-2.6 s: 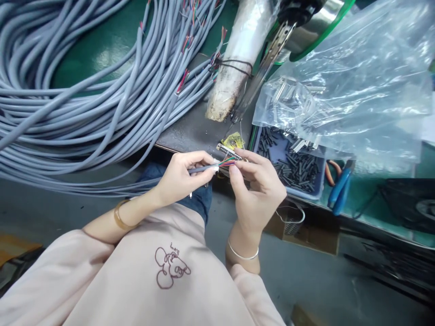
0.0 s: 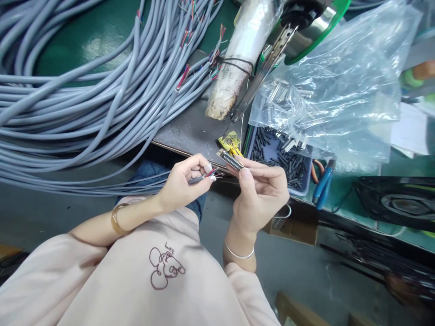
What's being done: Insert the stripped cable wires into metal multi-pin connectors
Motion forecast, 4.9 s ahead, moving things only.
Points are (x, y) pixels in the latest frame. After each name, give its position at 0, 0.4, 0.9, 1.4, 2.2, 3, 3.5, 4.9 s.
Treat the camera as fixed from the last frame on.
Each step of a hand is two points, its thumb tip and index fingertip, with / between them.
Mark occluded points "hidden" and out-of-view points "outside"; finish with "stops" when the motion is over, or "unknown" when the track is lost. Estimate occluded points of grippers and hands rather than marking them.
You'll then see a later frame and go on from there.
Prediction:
gray cable with stripped colored wires: (196, 179) (194, 184) (193, 186) (188, 171) (200, 146) (200, 145) (197, 153) (198, 147)
metal multi-pin connector: (231, 161) (219, 164) (215, 167) (225, 160) (227, 143) (226, 142) (222, 145) (226, 139)
thin silver solder wire: (241, 138) (238, 146) (237, 147) (236, 144) (236, 134) (235, 133) (234, 135) hidden
left hand: (219, 181)/(207, 176) (215, 186)/(207, 175) (212, 186)/(207, 181) (207, 172)/(202, 174) (223, 146)/(207, 148) (224, 145)/(208, 147) (218, 153)/(207, 153) (221, 147)/(209, 146)
right hand: (240, 167)/(245, 173) (230, 166)/(236, 174) (222, 167)/(230, 175) (233, 168)/(236, 173) (231, 156)/(230, 162) (228, 154)/(228, 161) (225, 155)/(226, 161) (227, 149)/(228, 156)

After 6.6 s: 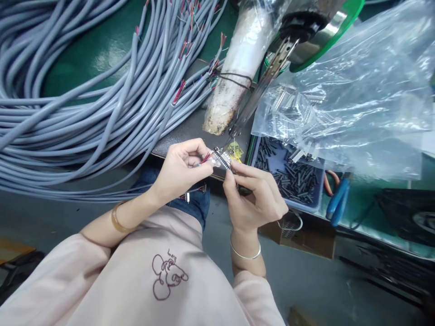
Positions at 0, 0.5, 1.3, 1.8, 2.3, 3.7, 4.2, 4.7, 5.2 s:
gray cable with stripped colored wires: (196, 164) (195, 165) (196, 166) (197, 163) (195, 170) (199, 187) (200, 186) (201, 186) (202, 190)
metal multi-pin connector: (223, 159) (223, 157) (221, 158) (225, 155) (224, 165) (220, 181) stops
thin silver solder wire: (235, 149) hidden hidden hidden (237, 153) (230, 167) (229, 167) (228, 167) (232, 168)
left hand: (219, 168)/(204, 165) (218, 162)/(206, 163) (215, 161)/(208, 165) (217, 160)/(210, 164) (217, 171)/(207, 173) (212, 199)/(213, 180) (211, 197)/(214, 180) (212, 200)/(213, 181) (212, 202)/(217, 187)
right hand: (228, 168)/(228, 182) (225, 165)/(227, 179) (223, 167)/(225, 178) (227, 167)/(228, 179) (227, 176)/(226, 187) (217, 186)/(214, 192) (218, 184)/(215, 192) (214, 185)/(213, 195) (214, 190)/(214, 197)

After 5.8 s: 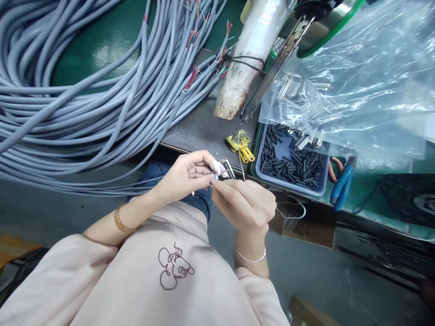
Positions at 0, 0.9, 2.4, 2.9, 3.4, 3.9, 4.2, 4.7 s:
gray cable with stripped colored wires: (205, 177) (206, 165) (206, 151) (207, 150) (206, 145) (207, 156) (210, 162) (211, 171)
metal multi-pin connector: (228, 169) (226, 162) (232, 143) (232, 142) (234, 136) (236, 148) (237, 153) (235, 159)
metal multi-pin connector: (193, 193) (194, 187) (203, 178) (202, 177) (202, 174) (201, 180) (197, 184) hidden
thin silver solder wire: (242, 168) (233, 152) (237, 135) hidden hidden hidden hidden (246, 153)
left hand: (228, 182)/(214, 174) (229, 170)/(210, 163) (233, 146)/(215, 146) (231, 147)/(215, 147) (228, 144)/(218, 143) (226, 158)/(220, 148) (218, 171)/(218, 157) (228, 180)/(225, 160)
right hand: (215, 182)/(210, 185) (233, 176)/(235, 178) (235, 158)/(236, 165) (234, 156)/(235, 163) (233, 151)/(235, 157) (235, 158)/(238, 165) (274, 162)/(271, 163) (231, 168)/(226, 173)

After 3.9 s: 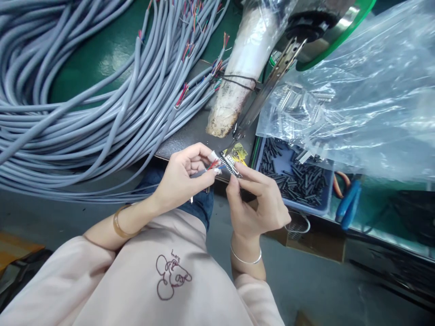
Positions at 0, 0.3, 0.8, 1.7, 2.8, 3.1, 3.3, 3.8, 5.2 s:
gray cable with stripped colored wires: (199, 173) (202, 179) (204, 189) (204, 192) (196, 195) (194, 192) (195, 190) (194, 188) (200, 165)
metal multi-pin connector: (230, 165) (229, 172) (228, 177) (228, 182) (231, 183) (227, 183) (226, 182) (220, 178) (225, 156)
metal multi-pin connector: (192, 199) (188, 202) hidden hidden hidden (187, 210) (189, 208) (188, 207) (190, 198)
thin silver solder wire: hidden hidden (239, 172) (249, 175) (242, 190) (267, 189) (254, 179) (239, 164) (236, 151)
left hand: (219, 176)/(212, 165) (210, 189)/(211, 174) (221, 199)/(218, 178) (220, 203)/(219, 182) (215, 201)/(214, 196) (213, 197)/(205, 195) (213, 196)/(204, 194) (215, 196)/(203, 192) (220, 164)/(211, 166)
right hand: (229, 175)/(232, 183) (268, 184)/(265, 186) (224, 186)/(219, 192) (231, 188)/(226, 194) (217, 221)/(210, 207) (272, 222)/(303, 219) (242, 204)/(246, 208) (223, 187)/(222, 196) (229, 173)/(231, 179)

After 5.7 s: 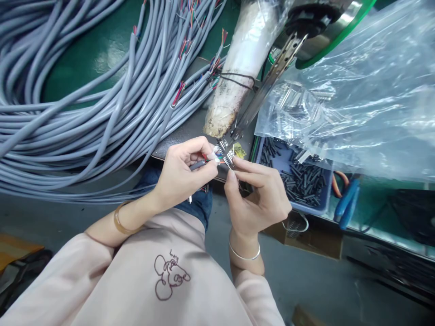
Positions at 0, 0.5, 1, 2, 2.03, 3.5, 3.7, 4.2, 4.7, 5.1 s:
left hand: (218, 166)/(211, 168) (218, 171)/(208, 169) (219, 169)/(206, 166) (217, 173)/(208, 167) (217, 174)/(208, 167) (221, 160)/(210, 156) (220, 163)/(209, 159) (219, 168)/(209, 163) stops
right hand: (229, 171)/(230, 176) (227, 174)/(228, 181) (227, 173)/(228, 179) (227, 169)/(228, 176) (227, 169)/(228, 176) (225, 166)/(226, 170) (221, 168)/(221, 175) (226, 167)/(227, 175) stops

